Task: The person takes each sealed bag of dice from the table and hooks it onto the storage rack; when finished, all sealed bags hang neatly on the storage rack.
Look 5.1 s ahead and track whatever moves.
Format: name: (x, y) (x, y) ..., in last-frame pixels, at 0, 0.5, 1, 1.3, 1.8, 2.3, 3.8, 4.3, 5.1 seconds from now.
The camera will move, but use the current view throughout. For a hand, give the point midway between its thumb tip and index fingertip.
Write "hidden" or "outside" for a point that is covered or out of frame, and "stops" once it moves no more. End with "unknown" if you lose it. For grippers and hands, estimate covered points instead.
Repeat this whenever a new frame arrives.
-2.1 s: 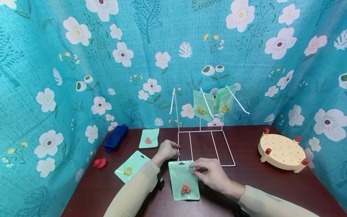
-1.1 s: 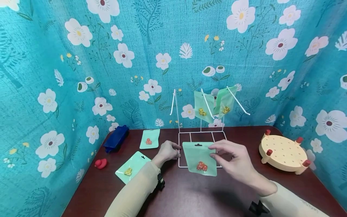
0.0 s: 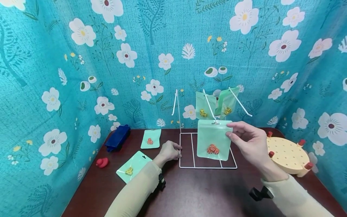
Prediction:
green sealed bag of red dice: (214, 139) (213, 135) (211, 131) (210, 128) (209, 122) (207, 118) (204, 112) (207, 110) (207, 110)
left hand: (184, 153) (184, 153) (184, 152) (184, 153) (184, 153) (184, 153) (184, 153) (184, 153) (159, 155)
right hand: (231, 130) (230, 124) (226, 121) (224, 118) (222, 113) (220, 109) (218, 104) (226, 116) (235, 156)

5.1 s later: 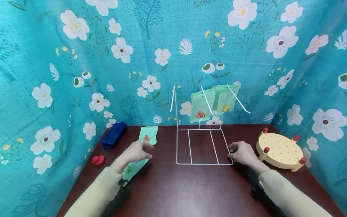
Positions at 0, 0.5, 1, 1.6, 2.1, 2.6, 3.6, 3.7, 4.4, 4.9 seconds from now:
green sealed bag of yellow dice: (133, 167) (132, 165) (129, 165) (132, 165) (135, 159) (138, 153) (154, 143) (156, 142) (166, 136) (171, 131)
left hand: (156, 153) (134, 158) (131, 161) (133, 160) (134, 154) (135, 148) (150, 139) (151, 138) (161, 132) (165, 128)

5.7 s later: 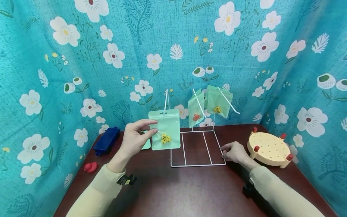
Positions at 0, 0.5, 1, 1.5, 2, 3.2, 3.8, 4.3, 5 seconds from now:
green sealed bag of yellow dice: (165, 130) (166, 128) (167, 123) (168, 114) (168, 108) (167, 103) stops
green sealed bag of red dice: (146, 143) (146, 143) (146, 143) (146, 143) (146, 143) (146, 143) (146, 143) (140, 139) (141, 139)
left hand: (160, 127) (162, 125) (164, 119) (165, 110) (165, 104) (161, 104) (145, 129) (142, 137) (141, 139)

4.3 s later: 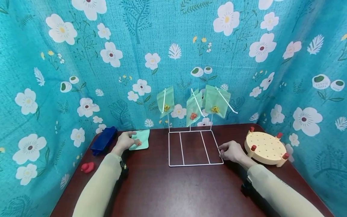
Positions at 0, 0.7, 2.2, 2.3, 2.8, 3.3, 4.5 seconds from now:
green sealed bag of red dice: (140, 139) (140, 140) (141, 139) (141, 139) (144, 139) (150, 139) (163, 132)
left hand: (140, 137) (138, 139) (137, 137) (137, 138) (139, 138) (143, 139) (154, 132)

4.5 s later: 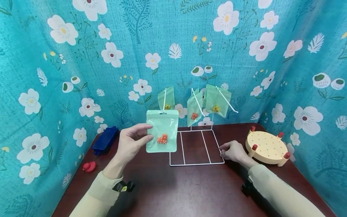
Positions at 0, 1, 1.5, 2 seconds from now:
green sealed bag of red dice: (162, 131) (163, 126) (165, 118) (166, 112)
left hand: (155, 131) (158, 127) (160, 119) (163, 113)

